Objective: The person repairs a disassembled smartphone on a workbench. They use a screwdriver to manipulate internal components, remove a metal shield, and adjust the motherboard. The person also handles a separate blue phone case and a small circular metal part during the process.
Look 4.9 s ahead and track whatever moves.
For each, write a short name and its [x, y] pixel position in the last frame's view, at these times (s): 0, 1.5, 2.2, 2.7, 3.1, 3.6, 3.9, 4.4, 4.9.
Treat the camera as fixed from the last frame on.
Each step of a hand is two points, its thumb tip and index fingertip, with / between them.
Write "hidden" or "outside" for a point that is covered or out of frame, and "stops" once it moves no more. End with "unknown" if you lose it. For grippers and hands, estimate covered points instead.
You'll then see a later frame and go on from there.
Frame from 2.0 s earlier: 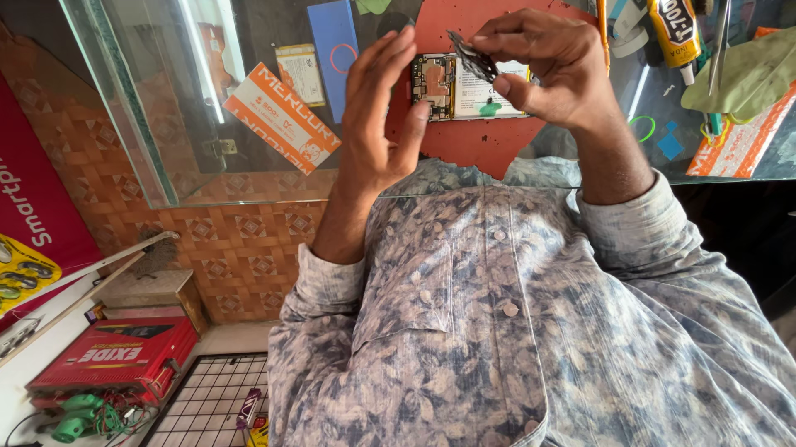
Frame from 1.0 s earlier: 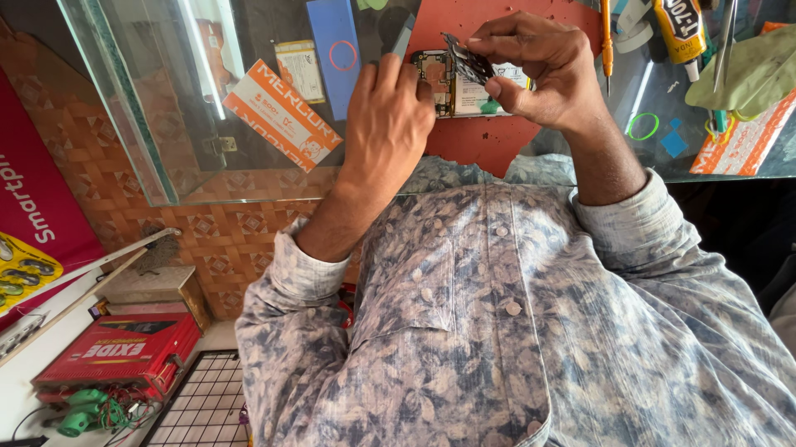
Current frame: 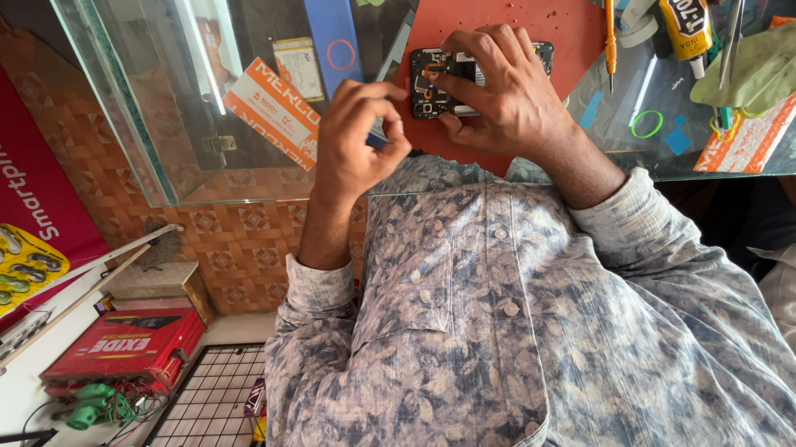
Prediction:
opened smartphone with white battery: [478, 78] [473, 80] [512, 67] [484, 80] stops
black motherboard shield: [435, 83] [431, 83] [468, 66] [440, 86] [447, 83] stops
orange precision screwdriver: [611, 37] [611, 37] [611, 37] [611, 37] [611, 37] [611, 37] [611, 37] [611, 37] [659, 47]
left hand: [397, 122]/[389, 122] [406, 122]/[401, 120] [396, 115]/[392, 114] [392, 109]/[381, 108] [439, 83]/[419, 63] [490, 13]/outside [473, 15]/outside [505, 16]/[500, 14] [488, 20]/[482, 10]
right hand: [451, 114]/[440, 81] [437, 117]/[431, 76] [484, 103]/[477, 56] [454, 123]/[441, 79] [505, 106]/[513, 49] [598, 70]/[614, 42] [662, 55]/[664, 37] [615, 61]/[640, 44] [645, 54]/[651, 53]

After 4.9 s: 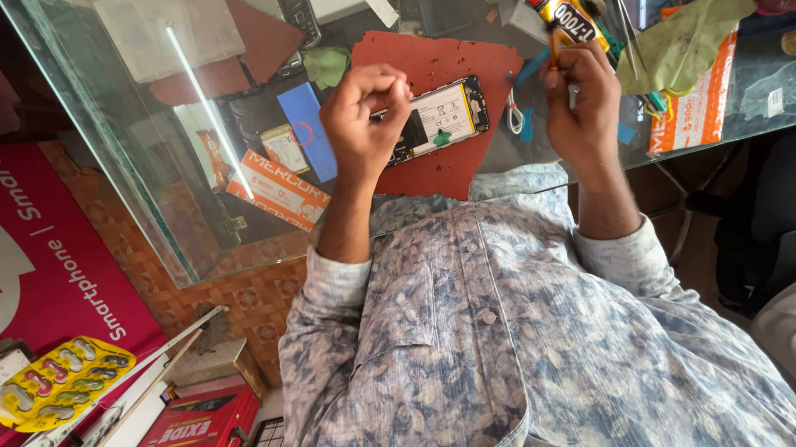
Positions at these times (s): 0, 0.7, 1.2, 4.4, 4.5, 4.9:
orange precision screwdriver: [560, 65] [481, 132] [484, 74] hidden [761, 58] [469, 182]
left hand: [402, 86]/[392, 82] [413, 173]/[370, 166] [400, 170]/[361, 166] [365, 159]/[326, 159] [375, 162]/[329, 160] [417, 182]/[366, 181]
right hand: [554, 71]/[558, 69] [475, 145]/[542, 100] [501, 74]/[488, 53] unknown

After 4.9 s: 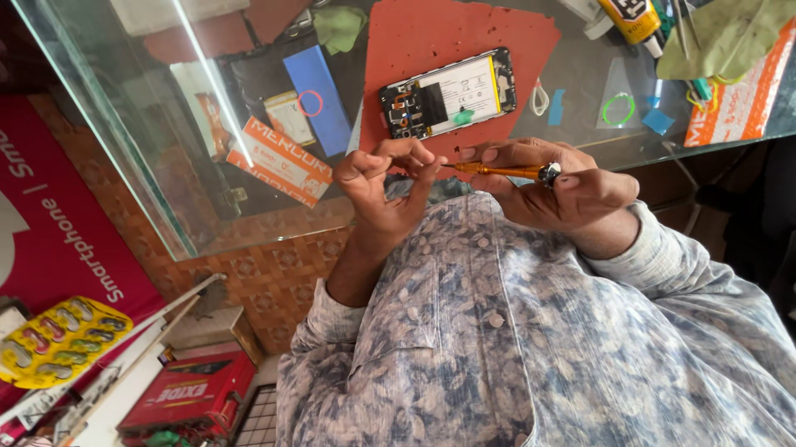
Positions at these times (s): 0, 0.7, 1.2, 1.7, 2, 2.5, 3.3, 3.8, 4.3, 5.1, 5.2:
orange precision screwdriver: [501, 170] [460, 170] [431, 129] [429, 128] [431, 128] [429, 137] [426, 130] [434, 135] [436, 136] [422, 121] [419, 122]
left hand: [438, 163]/[384, 159] [426, 160]/[382, 153] [416, 142]/[395, 118] [411, 143]/[395, 119] [409, 141]/[392, 116] [414, 130]/[399, 111] [413, 130]/[399, 108] [393, 123]/[388, 105] [385, 122]/[392, 110] [380, 113]/[378, 93] [380, 116]/[383, 93]
right hand: [519, 174]/[486, 145] [452, 168]/[475, 173] [441, 133]/[444, 124] [440, 131]/[444, 123] [436, 134]/[444, 126] [422, 148]/[438, 137] [420, 143]/[441, 134] [423, 144]/[449, 139] [436, 138]/[446, 141] [430, 120]/[404, 99] [425, 122]/[395, 99]

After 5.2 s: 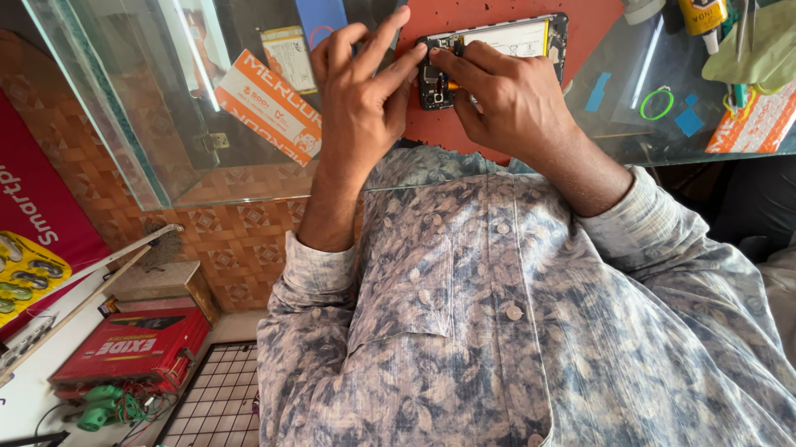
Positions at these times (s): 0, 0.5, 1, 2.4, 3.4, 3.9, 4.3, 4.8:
orange precision screwdriver: [455, 86] [447, 69] [450, 73] [457, 72] outside [590, 22] [634, 17] outside
left hand: [410, 71]/[419, 44] [409, 74]/[414, 47] [409, 69]/[412, 51] [415, 59]/[400, 55] [418, 69]/[406, 66] [445, 14]/[438, 7] outside [401, 26]/[391, 22]
right hand: [461, 87]/[435, 53] [429, 87]/[441, 54] [448, 85]/[439, 56] [456, 82]/[446, 49] outside/[588, 4] [569, 21]/[586, 26] outside outside

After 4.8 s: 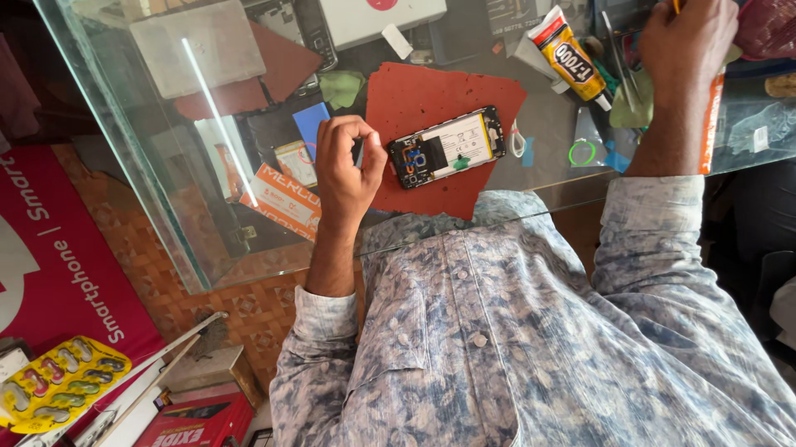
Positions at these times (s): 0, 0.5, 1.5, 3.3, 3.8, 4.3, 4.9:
orange precision screwdriver: [677, 7] [720, 12] [447, 50] [552, 116] [552, 119] [558, 107] [498, 151]
left hand: [376, 133]/[367, 133] [366, 151]/[359, 152] [374, 152]/[365, 154] unknown
right hand: [667, 16]/outside [709, 32]/[726, 18] [466, 51]/[462, 45] [539, 111]/[543, 110] [538, 115]/[543, 111] [548, 116]/[551, 112] [490, 158]/[496, 146]

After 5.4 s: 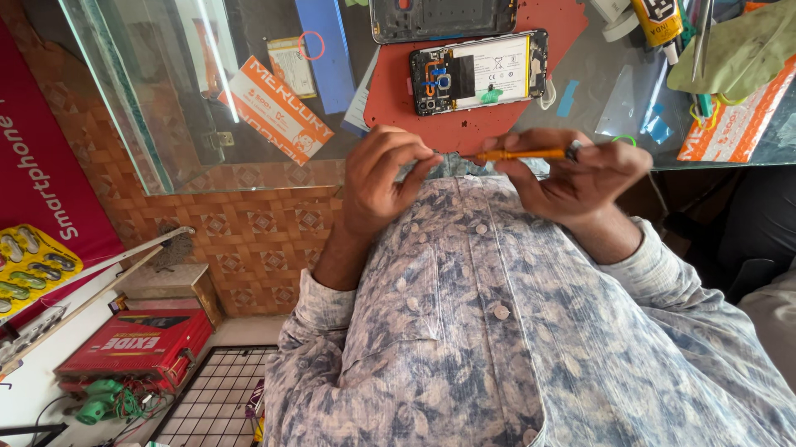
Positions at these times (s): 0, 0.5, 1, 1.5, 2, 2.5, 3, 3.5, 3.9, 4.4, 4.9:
orange precision screwdriver: [522, 154] [505, 179] [476, 198] [475, 110] [471, 61] [467, 72] [465, 73] [453, 78] [455, 71] [456, 71] [456, 79]
left hand: [441, 158]/[422, 154] [457, 167]/[434, 163] [442, 159]/[433, 157] [454, 113]/[435, 106] [443, 87]/[434, 71] [427, 94]/[435, 77] [427, 95]/[434, 77] [428, 91]/[428, 75] [428, 88]/[429, 69] stops
right hand: [500, 164]/[571, 146] [483, 188]/[548, 175] [466, 201]/[478, 203] [474, 111]/[494, 115] [469, 70]/[494, 59] [467, 80]/[483, 67] [464, 82]/[479, 64] [449, 84]/[476, 72] [440, 86]/[464, 72] [447, 81]/[465, 73] [449, 89]/[473, 80]

